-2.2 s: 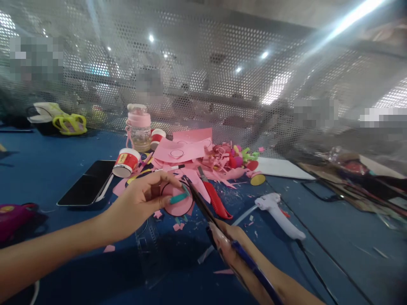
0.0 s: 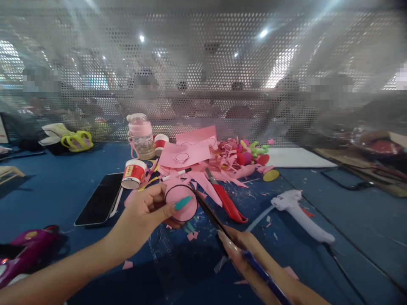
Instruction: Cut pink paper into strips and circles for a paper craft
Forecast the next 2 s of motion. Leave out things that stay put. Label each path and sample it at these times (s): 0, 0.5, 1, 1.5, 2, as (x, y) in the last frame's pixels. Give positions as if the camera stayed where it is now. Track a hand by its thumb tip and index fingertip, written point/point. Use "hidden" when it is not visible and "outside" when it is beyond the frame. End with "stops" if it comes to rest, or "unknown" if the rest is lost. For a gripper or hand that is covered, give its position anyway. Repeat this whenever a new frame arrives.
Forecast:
left hand: (187, 204)/(183, 201) (187, 209)/(177, 210) (187, 207)/(179, 211) (186, 207)/(181, 208) (185, 207)/(180, 208)

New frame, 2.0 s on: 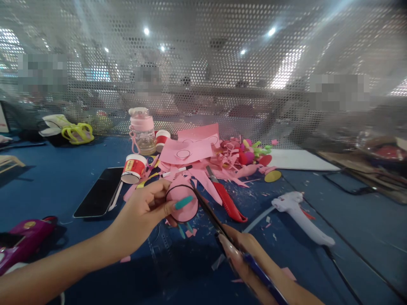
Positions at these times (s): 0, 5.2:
left hand: (187, 203)/(181, 204) (185, 199)/(181, 193)
right hand: (214, 229)/(220, 251) (222, 247)/(218, 254)

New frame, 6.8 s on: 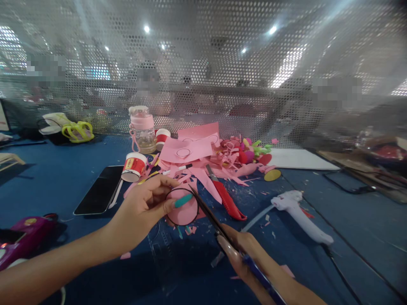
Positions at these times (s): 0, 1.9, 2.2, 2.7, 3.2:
pink paper circle: (182, 206) (181, 195) (182, 199) (183, 203) (184, 202)
left hand: (183, 198)/(182, 190) (185, 198)/(185, 189) (185, 203)/(186, 196) (187, 206)/(189, 196) (187, 205)/(185, 193)
right hand: (221, 249)/(214, 251) (228, 245)/(209, 236) (218, 233)/(218, 251) (213, 229)/(228, 254) (215, 228)/(222, 253)

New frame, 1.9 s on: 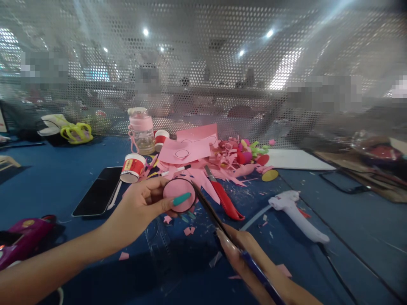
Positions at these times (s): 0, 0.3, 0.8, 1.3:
pink paper circle: (179, 195) (180, 199) (181, 203) (181, 202)
left hand: (183, 198)/(183, 189) (183, 203)/(184, 197) (184, 206)/(187, 196) (185, 205)/(183, 193)
right hand: (225, 244)/(207, 236) (216, 233)/(216, 250) (211, 228)/(225, 253) (213, 228)/(220, 253)

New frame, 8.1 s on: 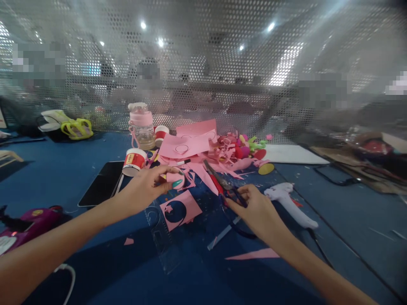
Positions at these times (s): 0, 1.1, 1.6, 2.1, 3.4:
pink paper circle: (176, 179) (161, 178) (163, 181) (165, 185) hidden
pink paper square with round hole: (181, 210) (173, 213) (175, 214) (177, 217) (183, 180)
left hand: (174, 182)/(179, 172) (154, 179)/(161, 162) (161, 194)/(174, 177) unknown
right hand: (227, 197)/(237, 194) (178, 200)/(191, 196) (185, 203)/(183, 197) (174, 204)/(177, 196) (209, 141)/(210, 146)

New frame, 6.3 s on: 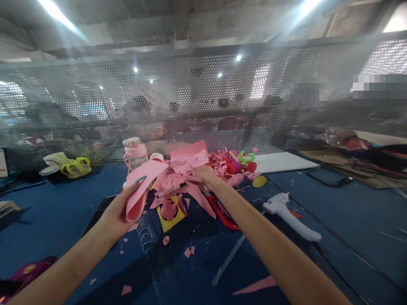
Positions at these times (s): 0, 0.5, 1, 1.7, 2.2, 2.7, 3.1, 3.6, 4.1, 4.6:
large pink paper sheet: (144, 184) (158, 196) (183, 176) (178, 204) (187, 222) (224, 297) (210, 289) stops
left hand: (139, 186)/(144, 183) (157, 191)/(154, 188) unknown
right hand: (185, 169)/(187, 170) (183, 148)/(180, 163) (183, 153)/(187, 156) (198, 195)/(197, 192) (210, 220)/(201, 224) unknown

